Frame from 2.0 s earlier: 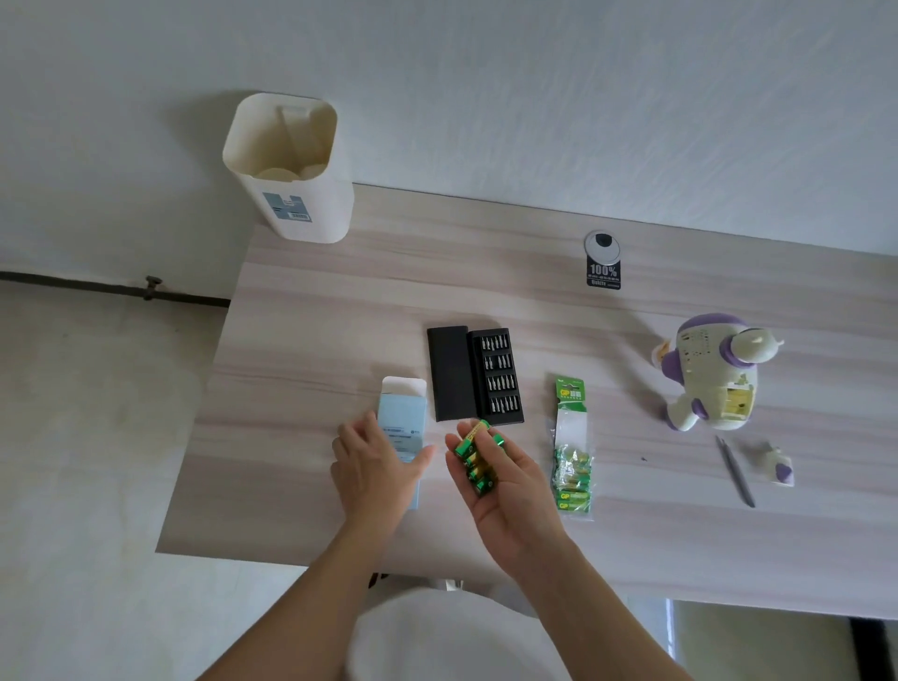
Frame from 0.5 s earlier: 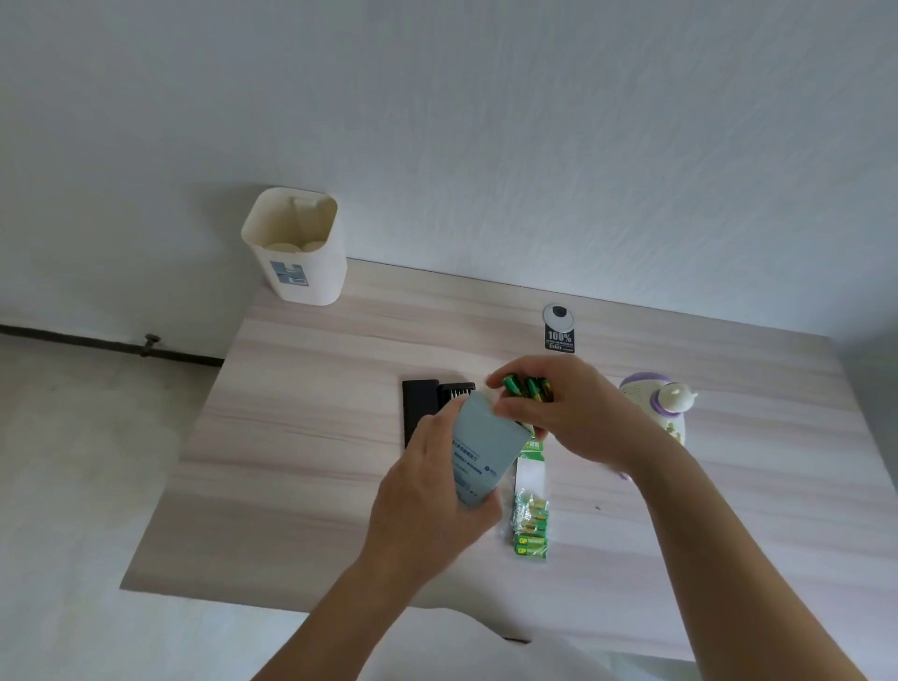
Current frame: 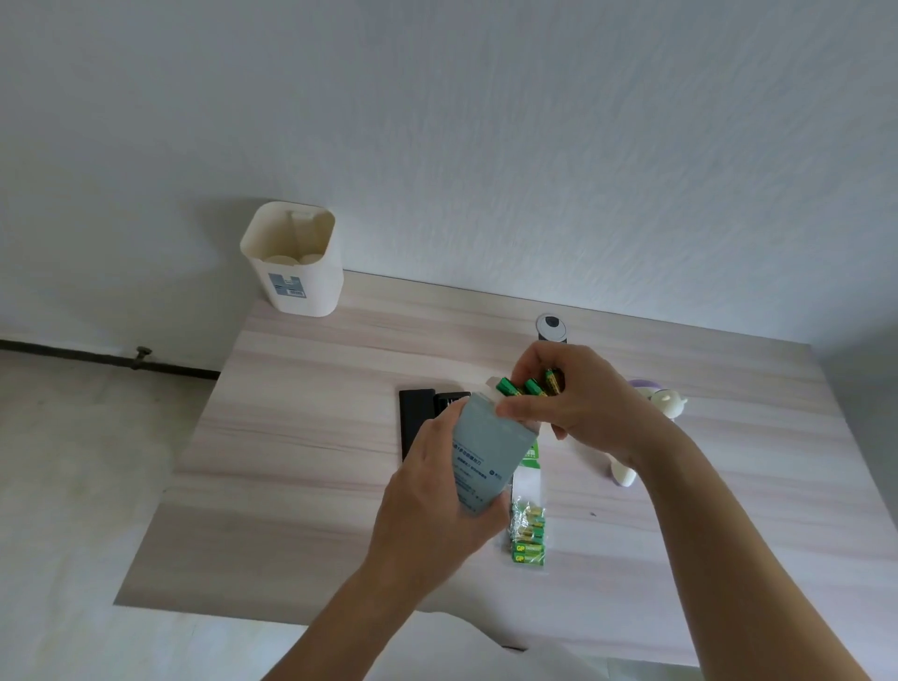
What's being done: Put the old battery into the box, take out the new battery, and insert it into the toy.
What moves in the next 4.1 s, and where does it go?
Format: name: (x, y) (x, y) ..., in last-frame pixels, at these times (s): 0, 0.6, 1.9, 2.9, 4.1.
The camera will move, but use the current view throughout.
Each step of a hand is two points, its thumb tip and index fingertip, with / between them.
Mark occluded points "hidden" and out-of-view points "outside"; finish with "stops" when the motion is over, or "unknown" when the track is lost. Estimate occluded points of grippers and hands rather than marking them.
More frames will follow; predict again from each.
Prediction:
light blue cardboard box: (487, 451) (493, 443) (497, 428) (465, 414) (338, 461)
bunch of old green batteries: (530, 385) (542, 385) (541, 358) hidden hidden
left hand: (508, 498)/(473, 403) (514, 488)/(477, 390) (516, 474)/(483, 380) (487, 457)/(444, 370) (362, 486)/(317, 461)
right hand: (491, 408)/(514, 394) (493, 402)/(510, 396) (549, 373)/(493, 329) (515, 379)/(502, 340) (553, 583)/(551, 558)

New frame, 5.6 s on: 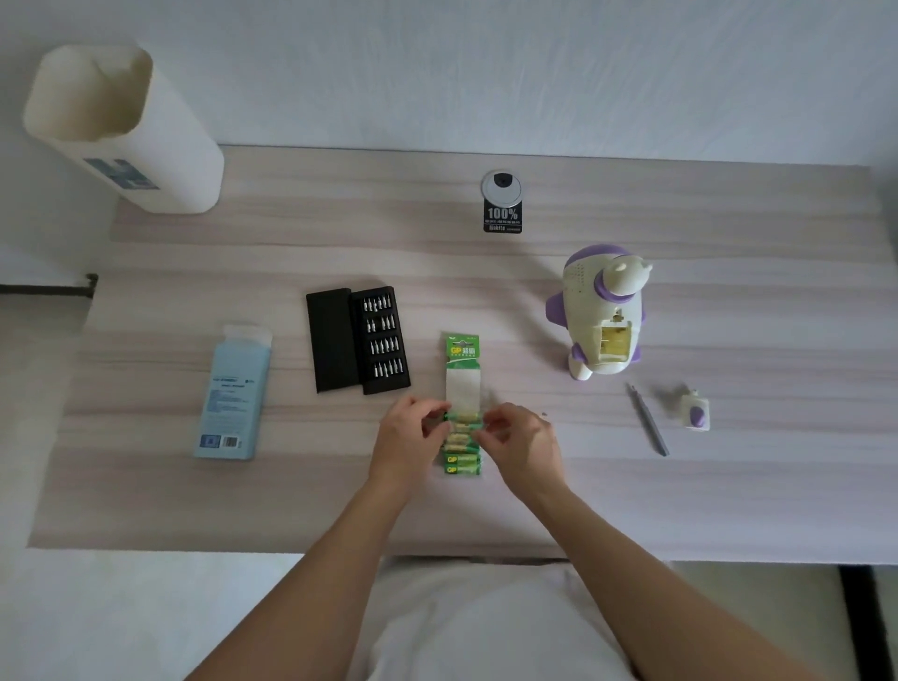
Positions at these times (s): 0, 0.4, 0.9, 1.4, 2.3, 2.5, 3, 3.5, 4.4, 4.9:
green and gold battery: hidden hidden (453, 409) (434, 403) (583, 328) (641, 335) (760, 373) (734, 395) (648, 403) (621, 375)
green and gold battery: hidden hidden hidden (507, 402) (672, 379) (711, 372) (802, 361) (773, 385) (682, 397) (685, 366)
left hand: (446, 424)/(447, 405) (451, 422)/(443, 409) (455, 421)/(451, 405) (430, 407)/(430, 403) (575, 329)/(576, 329) (632, 331)/(635, 318) (759, 362)/(745, 337) (724, 389)/(729, 364) (640, 399)/(641, 379) (619, 366)/(625, 345)
right hand: (474, 433)/(484, 425) (458, 430)/(484, 434) (470, 418)/(494, 433) (524, 403)/(511, 416) (645, 384)/(654, 368) (691, 381)/(697, 361) (806, 369)/(779, 353) (778, 395)/(758, 379) (678, 404)/(672, 395) (684, 377)/(687, 376)

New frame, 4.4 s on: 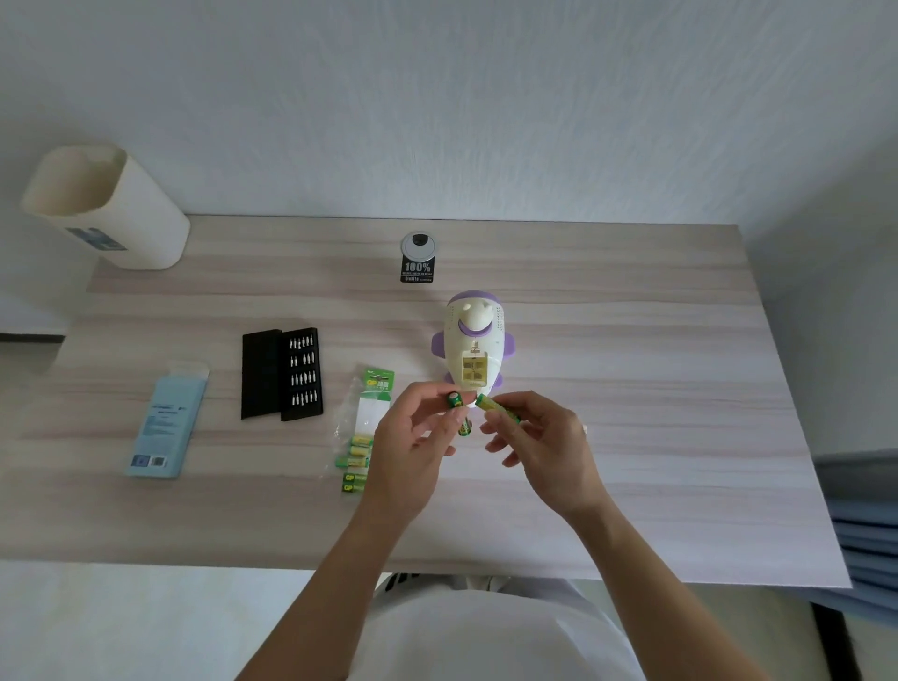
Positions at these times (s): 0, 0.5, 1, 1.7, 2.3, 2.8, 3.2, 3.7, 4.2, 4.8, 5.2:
green and gold battery: (460, 413) (447, 393) (448, 371) (448, 363) (463, 355) (473, 355) (476, 360) stops
green and gold battery: (497, 410) (516, 388) (511, 378) (504, 359) (508, 367) (494, 360) (490, 365) (483, 366) stops
left hand: (455, 410)/(456, 393) (448, 385)/(451, 368) (451, 377)/(449, 360) (457, 372)/(458, 351) (465, 358)/(466, 344) (469, 361)/(468, 345) (472, 366)/(466, 352) (463, 368)/(461, 356) (463, 376)/(456, 357) (395, 446)/(385, 419) (324, 513)/(315, 493)
right hand: (492, 416)/(489, 408) (515, 397)/(515, 395) (507, 383)/(509, 372) (503, 365)/(505, 357) (509, 366)/(516, 362) (495, 364)/(501, 356) (488, 368)/(493, 359) (482, 370)/(488, 361) (487, 375)/(495, 360) (535, 444)/(537, 425) (460, 497)/(460, 481)

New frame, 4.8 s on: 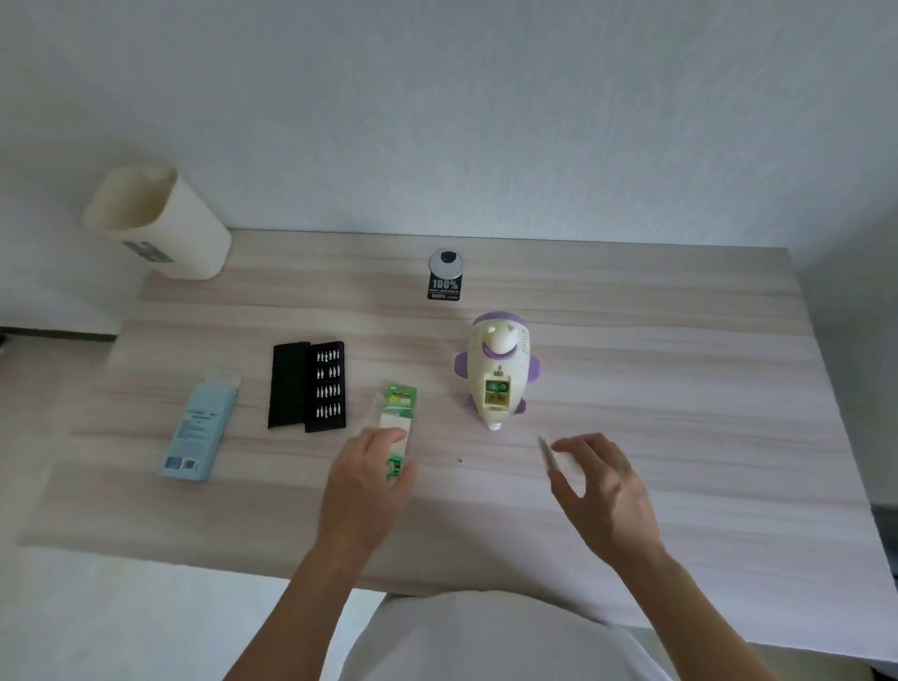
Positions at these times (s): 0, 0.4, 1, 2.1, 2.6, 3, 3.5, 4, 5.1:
green and gold battery: hidden hidden hidden hidden hidden hidden (350, 446) (334, 405) (470, 424)
green and gold battery: hidden hidden (376, 461) (385, 460) (386, 461) (390, 463) (399, 455) (403, 428) (531, 418)
left hand: (410, 467)/(402, 439) (337, 531)/(330, 510) (324, 479)/(332, 473) (360, 466)/(364, 459) (364, 476)/(363, 468) (360, 477)/(360, 469) (339, 452)/(346, 443) (326, 404)/(330, 405) (465, 423)/(467, 412)
right hand: (555, 474)/(558, 454) (476, 524)/(475, 507) (413, 487)/(411, 478) (396, 471)/(397, 463) (395, 469)/(404, 460) (391, 469)/(406, 464) (406, 462)/(415, 461) (412, 440)/(413, 428) (521, 429)/(526, 398)

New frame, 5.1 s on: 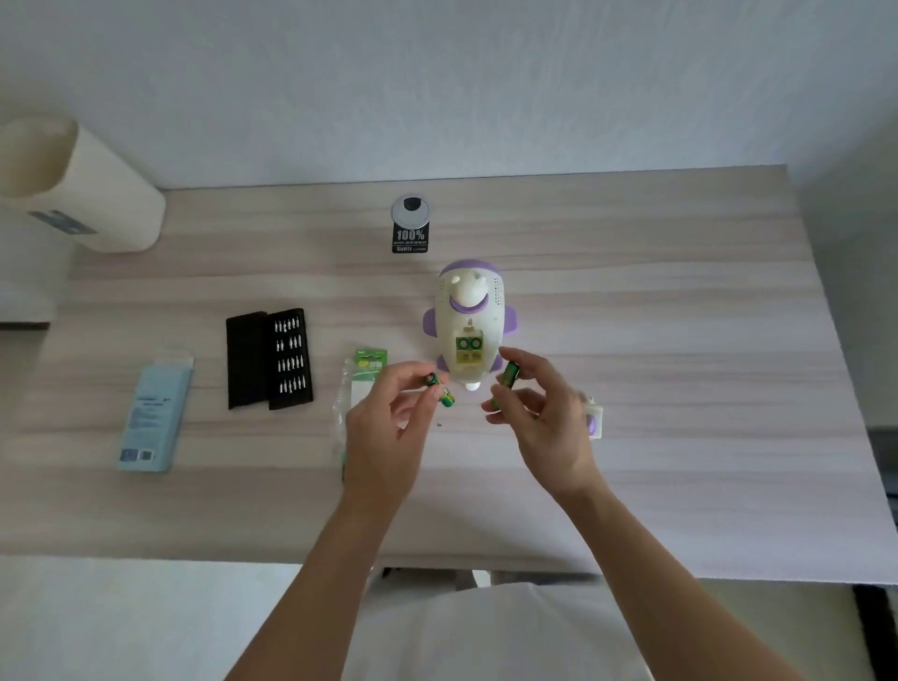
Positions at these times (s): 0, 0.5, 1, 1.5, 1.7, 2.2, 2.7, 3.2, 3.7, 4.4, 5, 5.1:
green and gold battery: (439, 389) (441, 377) (450, 359) (443, 345) (419, 353) (433, 369) (451, 355) (462, 356) stops
green and gold battery: (508, 376) (501, 368) (498, 370) (491, 362) (490, 363) (485, 362) (488, 365) (485, 363) (484, 360) (480, 362) stops
left hand: (434, 388)/(435, 375) (434, 371)/(440, 362) (447, 366)/(446, 352) (441, 349)/(438, 341) (421, 343)/(422, 338) (433, 372)/(449, 350) (445, 364)/(457, 335) (458, 364)/(458, 345) (460, 366)/(455, 349) (458, 367)/(451, 352) (444, 375)/(438, 350) (432, 382)/(426, 354)
right hand: (498, 389)/(502, 354) (502, 378)/(496, 361) (490, 378)/(497, 366) (485, 371)/(490, 358) (485, 374)/(490, 359) (481, 376)/(486, 360) (484, 376)/(486, 360) (484, 371)/(478, 349) (483, 368)/(484, 350) (479, 369)/(482, 353) (492, 386)/(500, 362) (525, 391)/(533, 370)

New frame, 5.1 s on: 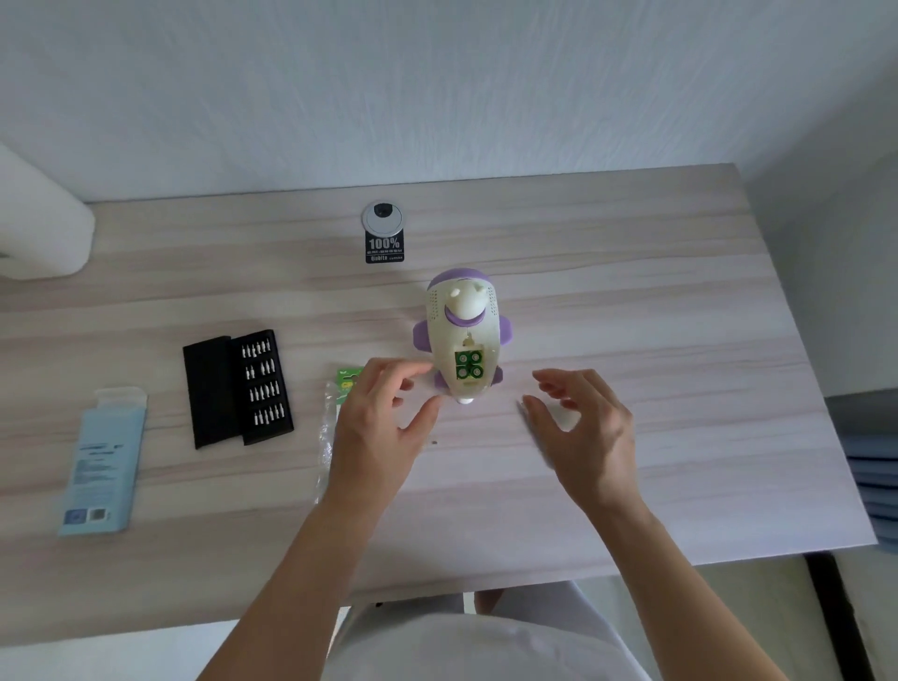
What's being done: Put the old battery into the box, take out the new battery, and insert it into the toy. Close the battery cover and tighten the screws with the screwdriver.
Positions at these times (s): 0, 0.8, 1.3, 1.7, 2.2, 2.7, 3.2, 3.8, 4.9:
white and purple battery cover: hidden (591, 418) (580, 410) (554, 393) (483, 358) (470, 359) (465, 357) (470, 356) (472, 354)
left hand: (435, 401)/(427, 373) (479, 533)/(474, 471) (481, 506)/(473, 444) (423, 449)/(415, 411) (469, 387)/(466, 332) (471, 375)/(472, 322) (468, 374)/(470, 322) (470, 375)/(473, 324) (447, 351)/(468, 320)
right hand: (532, 402)/(539, 380) (590, 420)/(607, 436) (576, 416)/(585, 414) (560, 402)/(560, 404) (491, 375)/(494, 365) (472, 376)/(473, 377) (470, 371)/(471, 383) (475, 369)/(480, 392) (474, 387)/(471, 360)

